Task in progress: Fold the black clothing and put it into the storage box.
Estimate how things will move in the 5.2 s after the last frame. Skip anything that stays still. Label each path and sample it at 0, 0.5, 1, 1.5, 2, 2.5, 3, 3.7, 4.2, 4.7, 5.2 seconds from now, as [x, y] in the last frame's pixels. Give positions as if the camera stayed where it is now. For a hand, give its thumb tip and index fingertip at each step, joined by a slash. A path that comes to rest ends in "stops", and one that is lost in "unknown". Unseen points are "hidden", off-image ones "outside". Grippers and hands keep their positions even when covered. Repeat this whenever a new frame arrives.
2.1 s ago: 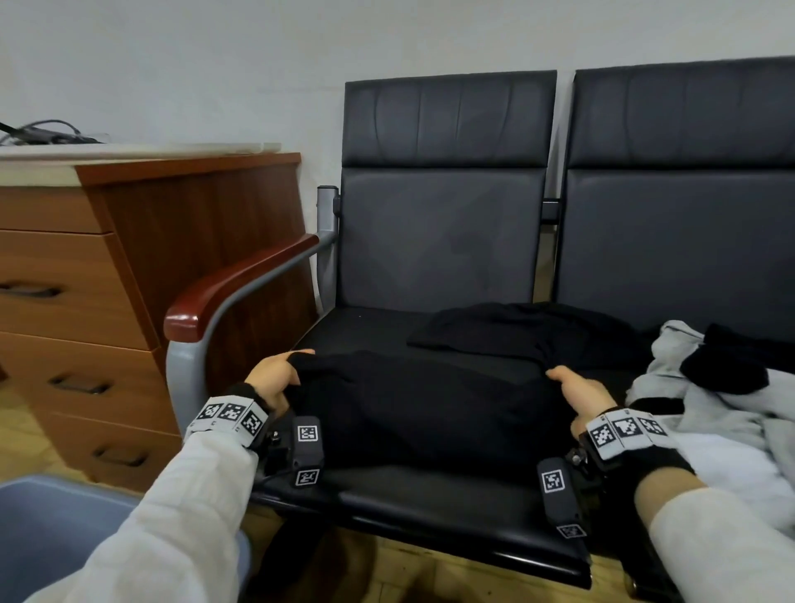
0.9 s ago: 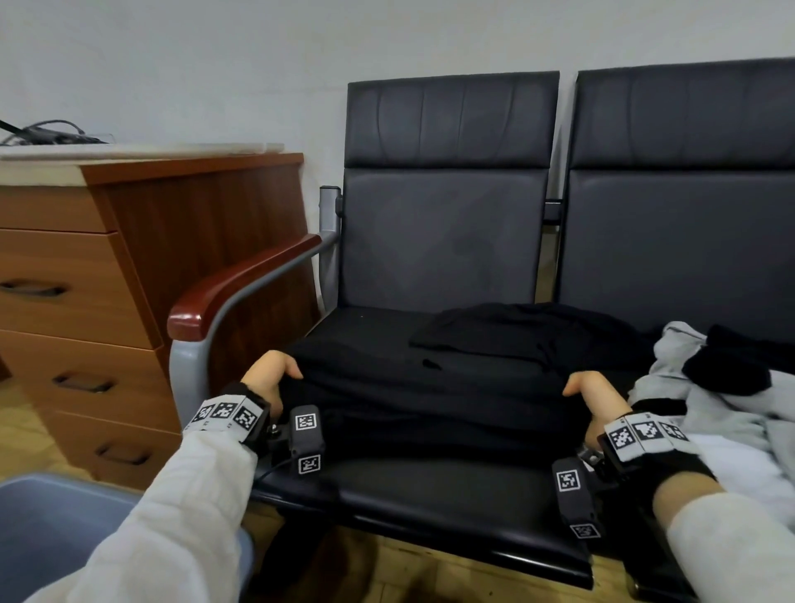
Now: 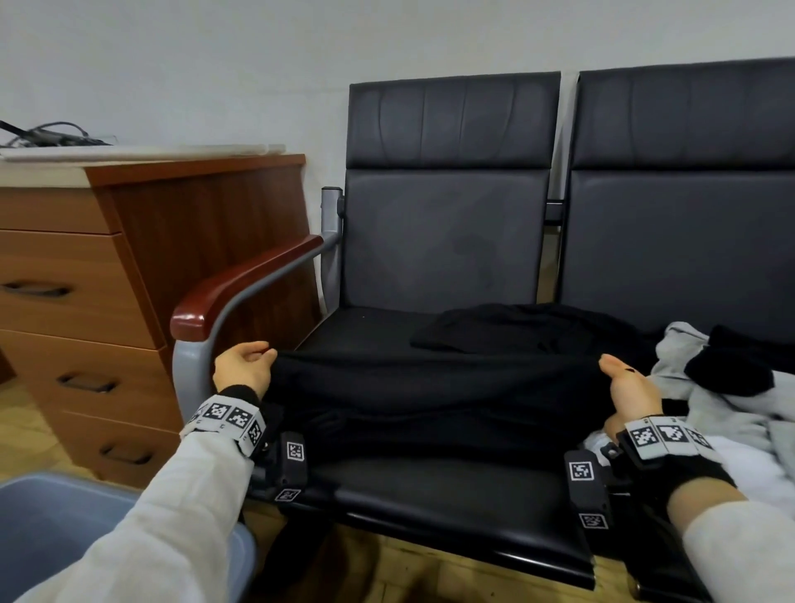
black garment: [441, 400] [418, 424] [424, 394] [409, 369] [409, 386] [455, 383] [469, 415] [423, 402] [407, 397] [406, 391] [412, 388]
left hand: [273, 353]/[270, 350] [278, 410]/[281, 416] [341, 350]/[335, 347] [396, 410]/[354, 347] [395, 374]/[403, 378] [384, 346]/[404, 329] [427, 418]/[436, 422] [340, 371]/[322, 382] [309, 356]/[302, 364] [266, 352]/[265, 358] [263, 348]/[262, 350]
right hand: [600, 364]/[595, 353] [536, 388]/[549, 399] [522, 347]/[519, 357] [493, 384]/[492, 380] [465, 399]/[460, 406] [470, 393]/[454, 386] [493, 400]/[496, 394] [510, 393]/[513, 396] [496, 436]/[498, 427] [519, 381]/[511, 379] [534, 371]/[518, 356]

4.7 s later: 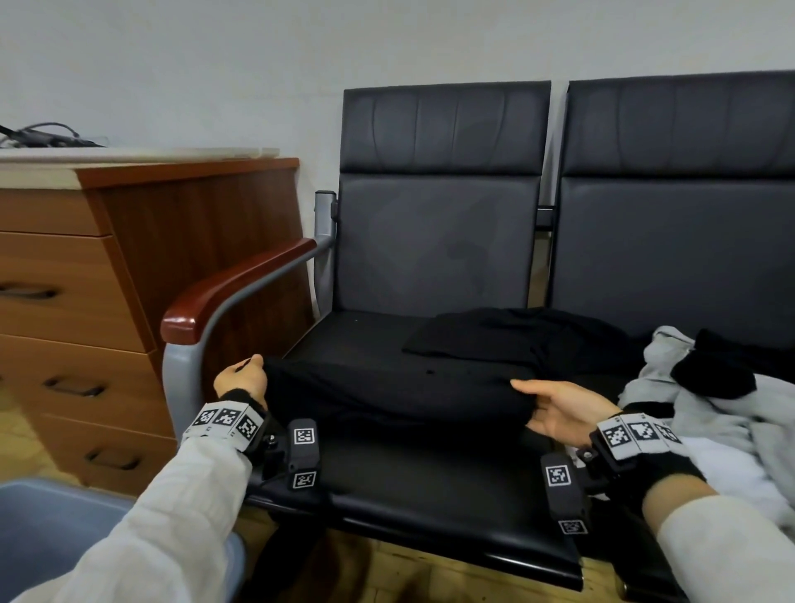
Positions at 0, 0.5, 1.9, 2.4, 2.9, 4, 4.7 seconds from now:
black garment: [397, 394] [404, 391] [410, 382] [399, 327] [390, 297] [375, 414] [393, 409]
left hand: [258, 355]/[257, 361] [255, 351]/[254, 354] [256, 334]/[272, 322] [138, 182]/[144, 183] [17, 15]/[13, 38] [177, 318]/[188, 327] [219, 327]/[228, 335]
right hand: [510, 385]/[502, 383] [524, 374]/[508, 359] [579, 340]/[551, 336] [635, 211]/[628, 206] [737, 75]/[708, 67] [576, 342]/[561, 335] [562, 347]/[537, 345]

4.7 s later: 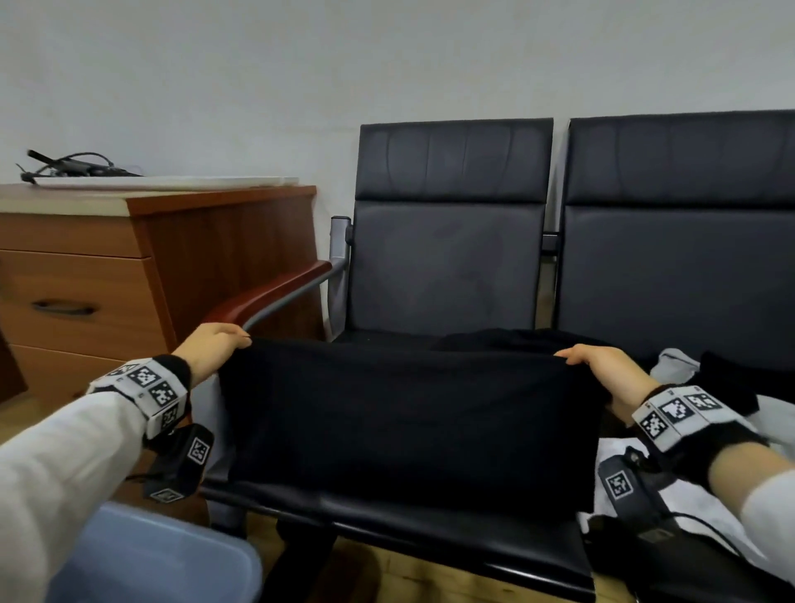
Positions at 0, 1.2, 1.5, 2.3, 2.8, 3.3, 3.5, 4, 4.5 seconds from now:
black garment: [410, 423] [440, 427] [480, 426] [413, 430] [422, 431] [448, 428] [434, 425] [385, 432] [384, 433]
left hand: [249, 342]/[256, 350] [396, 410]/[405, 403] [452, 425]/[463, 411] [377, 408]/[372, 414] [354, 424]/[339, 403] [436, 427]/[437, 428] [417, 382]/[422, 425] [373, 407]/[367, 402] [373, 415]/[344, 421]
right hand: [570, 365]/[546, 363] [522, 393]/[512, 403] [542, 346]/[528, 354] [458, 384]/[459, 370] [481, 425]/[494, 429] [465, 429]/[462, 421] [436, 404]/[430, 392] [427, 403]/[420, 389] [424, 409]/[417, 406]

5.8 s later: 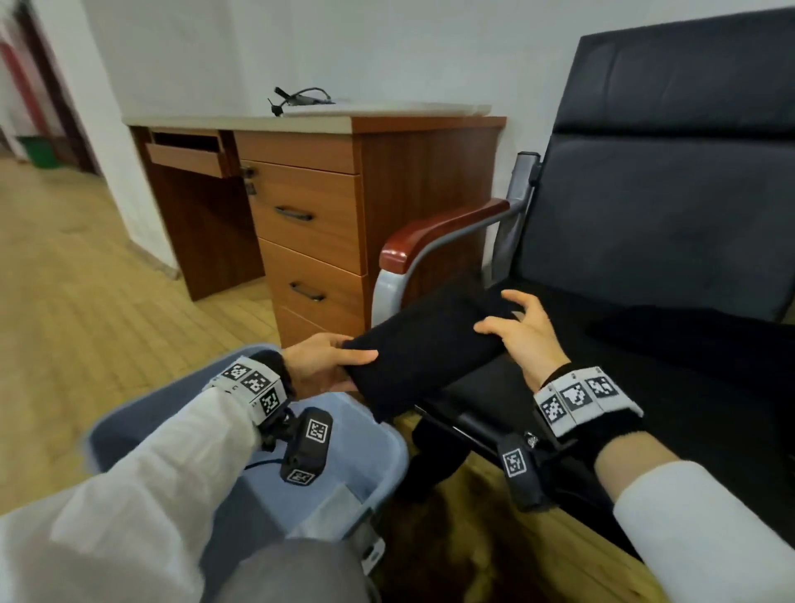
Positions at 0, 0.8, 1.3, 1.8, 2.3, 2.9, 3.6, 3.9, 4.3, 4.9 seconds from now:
black garment: [429, 348] [294, 507] [304, 546] [304, 538] hidden hidden hidden hidden hidden hidden
black garment: [689, 336] [689, 336] [689, 336] [689, 336] [689, 336] [689, 336] [715, 372] [670, 373] [676, 363] [654, 389]
left hand: [379, 356]/[379, 356] [254, 502]/[244, 514] [266, 534]/[247, 545] [249, 504]/[238, 514] [454, 309]/[468, 313] [589, 341]/[581, 330] [602, 343]/[601, 346] [523, 295]/[528, 296] [517, 298]/[525, 307] [604, 357]/[625, 349]
right hand: [467, 323]/[492, 292] [335, 461]/[348, 455] unknown

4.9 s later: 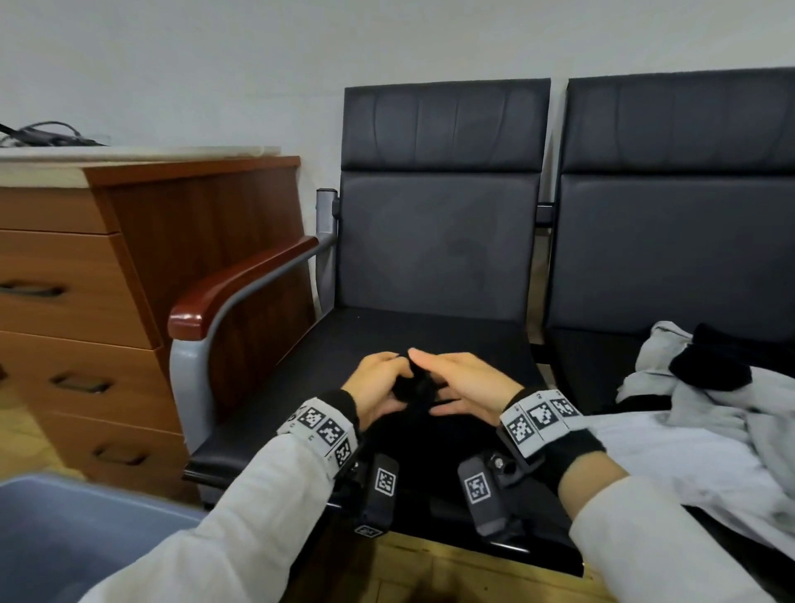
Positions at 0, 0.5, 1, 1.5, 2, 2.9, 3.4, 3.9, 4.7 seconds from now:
black garment: [419, 416] [419, 399] [440, 398] [449, 400] [447, 393] [445, 403] [432, 320] [438, 303] [443, 222]
left hand: [407, 376]/[421, 365] [421, 379]/[429, 354] [394, 375]/[395, 369] [366, 394]/[356, 378] [326, 344]/[325, 343] [297, 360]/[305, 359] [247, 181]/[250, 182] [142, 54]/[154, 73] [189, 65]/[200, 63]
right hand: [407, 355]/[407, 373] [420, 358]/[404, 358] [455, 332]/[441, 329] [542, 325]/[529, 312] [572, 329]/[569, 315] [578, 347]/[571, 338] [672, 213]/[666, 199] outside [732, 99]/[730, 78]

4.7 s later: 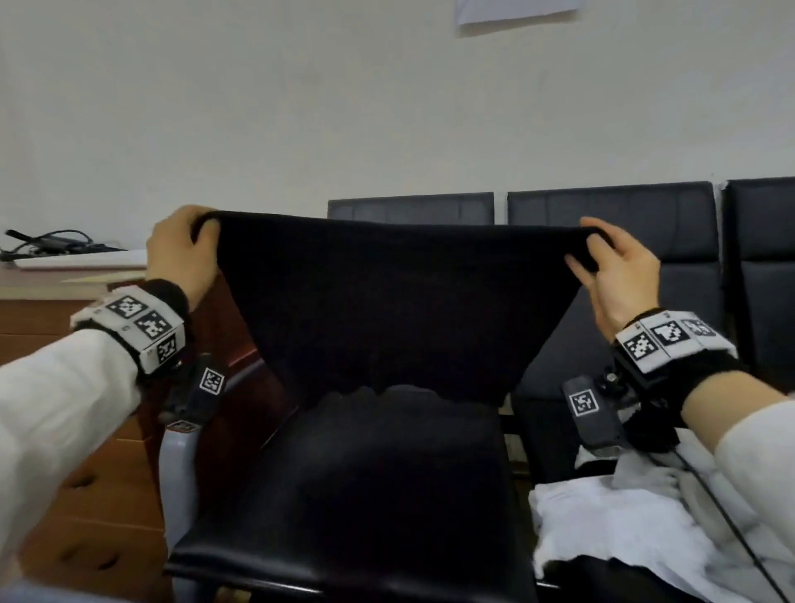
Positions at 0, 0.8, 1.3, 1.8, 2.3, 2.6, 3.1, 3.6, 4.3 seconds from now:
black garment: [404, 317] [397, 501] [391, 477] [416, 481] [424, 474] [420, 449] [362, 497] [379, 482] [390, 478]
left hand: [210, 223]/[217, 218] [234, 463]/[246, 465] [281, 426]/[279, 426] [345, 424]/[353, 424] [403, 470]/[414, 462] [459, 488]/[459, 473] [325, 444]/[341, 465] [325, 462]/[316, 437] [386, 494]/[373, 464]
right hand: [587, 236]/[581, 225] [540, 439]/[524, 431] [498, 419]/[496, 418] [490, 458]/[506, 462] [489, 397]/[479, 407] [440, 385]/[433, 380] [338, 447]/[355, 424] [420, 473]/[414, 468] [410, 492]/[434, 484]

